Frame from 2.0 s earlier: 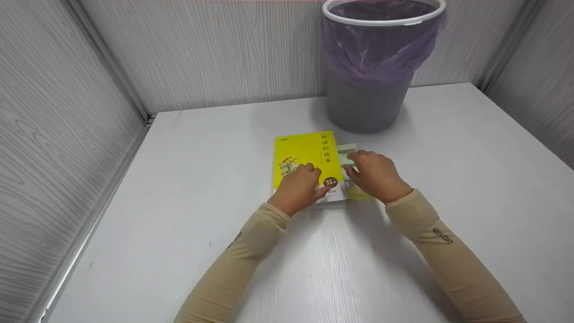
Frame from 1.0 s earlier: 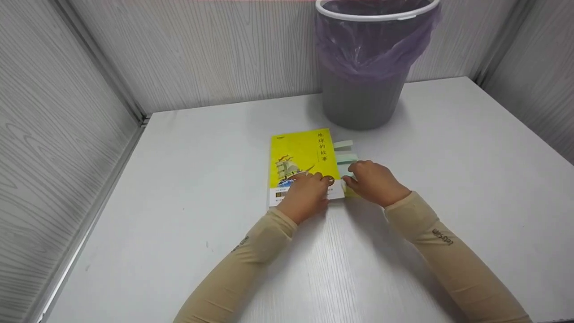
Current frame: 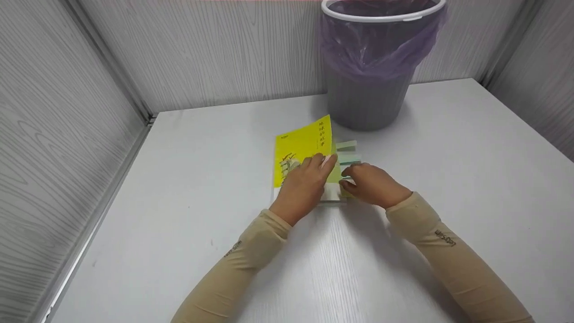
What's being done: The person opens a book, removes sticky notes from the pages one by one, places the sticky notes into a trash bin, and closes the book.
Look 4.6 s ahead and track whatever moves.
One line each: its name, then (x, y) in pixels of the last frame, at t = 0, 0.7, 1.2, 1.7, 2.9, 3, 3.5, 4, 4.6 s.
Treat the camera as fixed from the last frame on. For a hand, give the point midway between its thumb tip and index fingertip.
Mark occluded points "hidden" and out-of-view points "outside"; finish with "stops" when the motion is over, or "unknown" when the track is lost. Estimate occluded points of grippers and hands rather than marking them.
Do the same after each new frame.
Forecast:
yellow paperback book: (308, 166) (303, 168) (289, 168) (278, 168) stops
left hand: (325, 164) (287, 151) (251, 157) (244, 175) (287, 188) (286, 188) (280, 191) (300, 203) (286, 188)
right hand: (339, 177) (331, 193) (327, 195) (330, 196) (334, 193) (333, 191) (319, 174) (285, 159) (268, 158)

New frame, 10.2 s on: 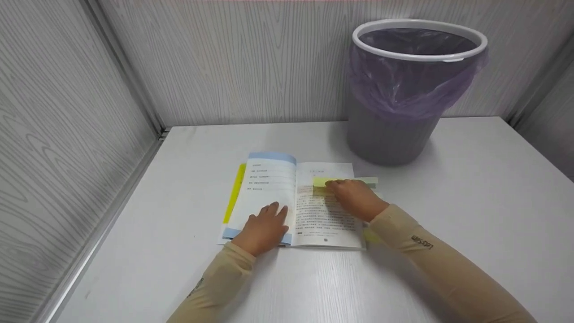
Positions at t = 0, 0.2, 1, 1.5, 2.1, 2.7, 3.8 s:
yellow square sticky note: (326, 185) (325, 184) (325, 180) (332, 170) (344, 167) (369, 161) hidden
left hand: (283, 214) (276, 217) (258, 226) stops
right hand: (327, 184) (328, 185) (327, 177) (335, 169) (348, 166) (373, 164) unknown

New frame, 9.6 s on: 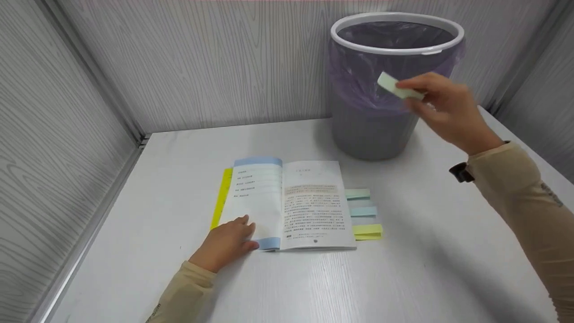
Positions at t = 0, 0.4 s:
pale green sticky tab: (397, 87) (427, 17)
right hand: (397, 93) (428, 29)

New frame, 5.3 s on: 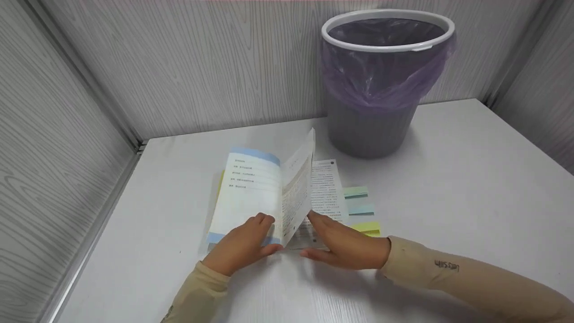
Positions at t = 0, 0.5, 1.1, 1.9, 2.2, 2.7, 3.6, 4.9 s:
left hand: (272, 230) (228, 203) (261, 208) (264, 219) (263, 219) (263, 220) (263, 221) (247, 223)
right hand: (295, 224) (274, 221) (268, 232) (272, 237) (284, 232) (333, 188) (343, 181) (279, 224)

